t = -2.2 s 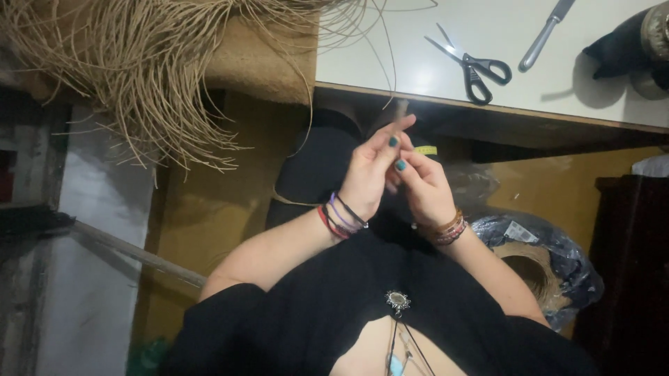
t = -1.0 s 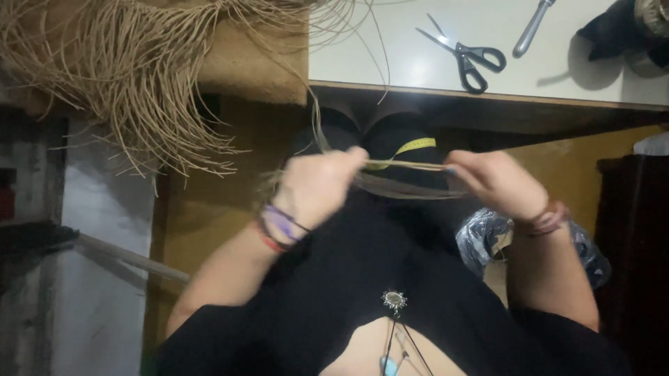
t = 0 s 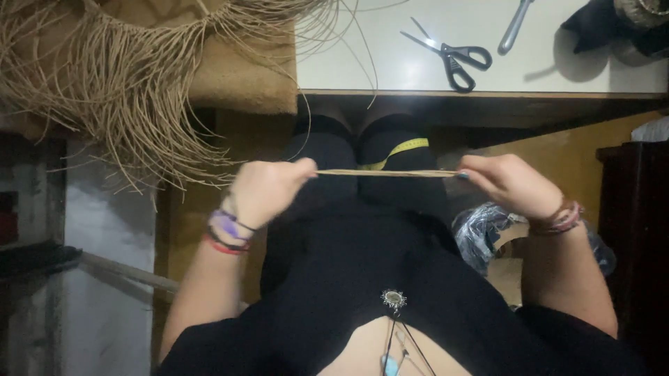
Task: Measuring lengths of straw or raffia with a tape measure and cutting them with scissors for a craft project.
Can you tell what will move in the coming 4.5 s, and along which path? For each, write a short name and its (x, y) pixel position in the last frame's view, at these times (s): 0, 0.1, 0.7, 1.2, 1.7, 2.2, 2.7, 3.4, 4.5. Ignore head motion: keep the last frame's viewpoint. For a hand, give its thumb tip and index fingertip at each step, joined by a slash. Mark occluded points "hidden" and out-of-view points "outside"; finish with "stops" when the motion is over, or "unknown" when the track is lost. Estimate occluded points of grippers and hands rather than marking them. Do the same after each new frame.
black-handled scissors: (446, 53) (446, 53) (446, 53) (449, 49) (454, 77) (404, 173) (405, 190) (429, 54) (436, 57)
bundle of straw strands: (382, 173) (377, 170) (382, 180) (384, 143) (366, 142) (376, 167) (383, 199) (364, 170) (380, 124)
left hand: (310, 170)/(310, 174) (284, 171)/(278, 173) (386, 189)/(388, 132) (372, 150)/(374, 160) (350, 151)/(353, 166) (361, 172)/(364, 179) (376, 201)/(372, 215) (351, 177)/(356, 192) (379, 127)/(387, 113)
right hand: (467, 175)/(452, 168) (480, 171)/(463, 165) (387, 184)/(384, 181) (463, 74)/(468, 46) (462, 92)/(473, 88) (415, 208)/(393, 192) (419, 222)/(407, 215) (430, 86)/(421, 80) (376, 154)/(365, 151)

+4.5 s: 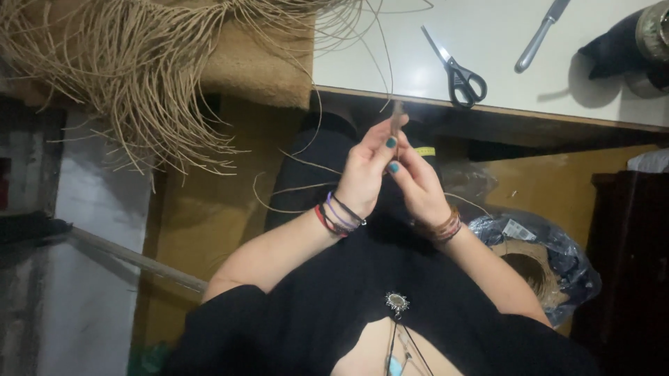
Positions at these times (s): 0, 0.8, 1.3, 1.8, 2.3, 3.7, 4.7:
black-handled scissors: (454, 69) (454, 69) (454, 69) (454, 69) (454, 69) (456, 76) (409, 182)
bundle of straw strands: (395, 131) (347, 213) (390, 172) (391, 189) (392, 170) (370, 134) (388, 175)
left hand: (393, 133)/(403, 120) (247, 140)/(231, 116) (314, 164)/(318, 166) (381, 204)/(393, 153) (313, 161)/(310, 163) (359, 141)/(361, 156) (382, 183)/(384, 195)
right hand: (388, 160)/(376, 155) (433, 200)/(436, 208) (466, 192)/(468, 202) (420, 198)/(413, 183) (481, 181)/(469, 174) (459, 103)/(472, 88) (411, 213)/(403, 206)

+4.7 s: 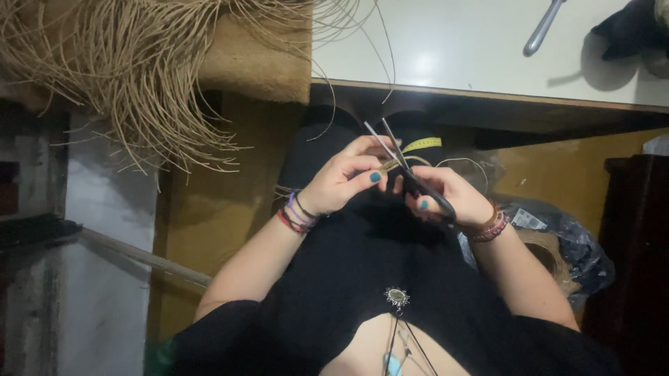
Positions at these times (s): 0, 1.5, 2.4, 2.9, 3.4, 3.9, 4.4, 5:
black-handled scissors: (408, 172) (466, 56) stops
bundle of straw strands: (387, 166) (355, 111) (375, 142) (341, 170) (401, 192) (358, 159) (413, 174) (378, 159)
left hand: (380, 175)/(384, 187) (355, 121)/(369, 126) (344, 99)/(356, 99) (166, 118)/(171, 109) (404, 185)/(395, 177) (246, 145)/(244, 155) (386, 178)/(391, 173) (274, 159)/(279, 157)
right hand: (412, 204)/(404, 198) (424, 144)/(411, 151) (398, 164)/(393, 182) (474, 188)/(478, 204) (409, 182)/(418, 186) (475, 184)/(479, 191) (442, 176)/(436, 174) (479, 167)/(473, 174)

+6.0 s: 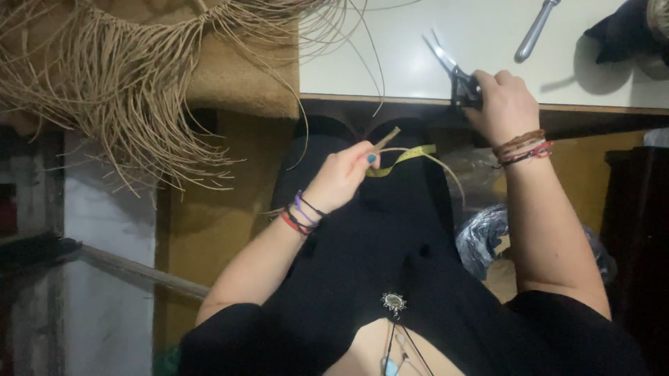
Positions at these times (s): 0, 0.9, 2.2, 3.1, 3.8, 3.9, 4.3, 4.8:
black-handled scissors: (458, 75) (404, 180) (456, 55) stops
bundle of straw strands: (382, 144) (381, 171) (342, 141) (378, 148) (340, 175) (345, 185) (313, 207) (364, 177)
left hand: (370, 156)/(375, 170) (368, 176)/(370, 177) (348, 153)/(355, 172) (384, 154)/(401, 169) (195, 117)/(216, 114) (232, 128)/(240, 131) (403, 213)/(404, 193) (251, 167)/(255, 162)
right hand: (467, 108)/(476, 79) (403, 202)/(390, 188) (426, 136)/(399, 133) (386, 174)/(381, 167) (450, 196)/(440, 198) (455, 196)/(453, 207) (402, 205)/(407, 206) (487, 201)/(494, 214)

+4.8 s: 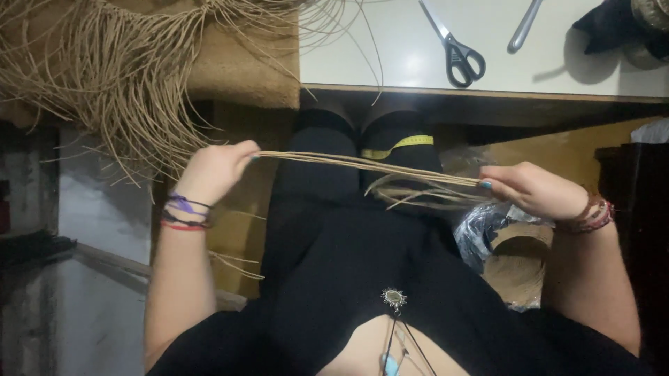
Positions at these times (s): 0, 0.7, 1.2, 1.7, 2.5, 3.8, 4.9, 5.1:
black-handled scissors: (454, 46) (454, 46) (454, 46) (454, 46) (468, 90) (441, 123) (477, 49) (477, 49)
bundle of straw strands: (366, 165) (402, 168) (361, 163) (327, 191) (357, 126) (361, 146) (373, 184) (374, 153)
left hand: (253, 156)/(257, 152) (357, 169)/(363, 164) (248, 158)/(252, 156) (419, 181)/(423, 141) (348, 134)/(356, 144) (363, 156)/(373, 169) (380, 168)/(379, 178) (341, 174)/(355, 179)
right hand: (486, 186)/(493, 199) (447, 176)/(456, 183) (480, 169)/(471, 177) (412, 173)/(421, 171) (474, 104)/(483, 98) (421, 142)/(441, 109) (386, 172)/(373, 141) (426, 151)/(421, 147)

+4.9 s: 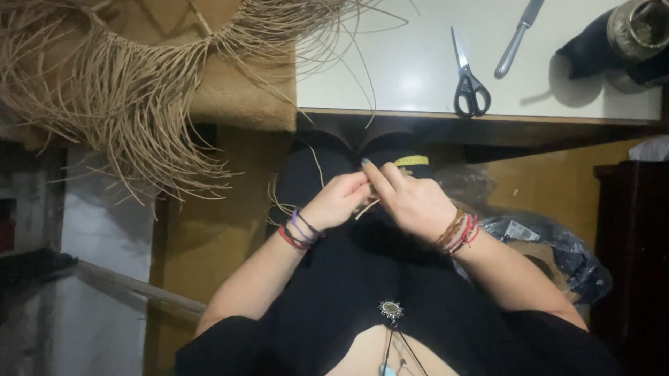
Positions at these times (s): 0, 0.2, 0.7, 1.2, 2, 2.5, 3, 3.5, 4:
bundle of straw strands: (369, 201) (370, 171) (384, 63) (410, 143) (452, 14) (374, 82) stops
yellow tape measure: (411, 161) (411, 161) (411, 161) (411, 161) (411, 161) (411, 161) (411, 161) (392, 160) (398, 183)
single straw cord: hidden hidden hidden hidden hidden hidden (416, 105) (402, 152) (415, 154)
left hand: (373, 186)/(372, 196) (335, 192)/(348, 197) (313, 115)/(327, 128) (331, 211)/(335, 208) outside outside (347, 147)/(353, 147) (364, 183)/(371, 165) (394, 182)/(395, 186)
right hand: (378, 191)/(365, 160) (418, 170)/(413, 166) (352, 205)/(344, 224) (438, 93)/(428, 109) (411, 29)/(411, 44) (390, 51)/(397, 54) (425, 124)/(406, 122) (411, 160)/(412, 160) (427, 166)/(420, 166)

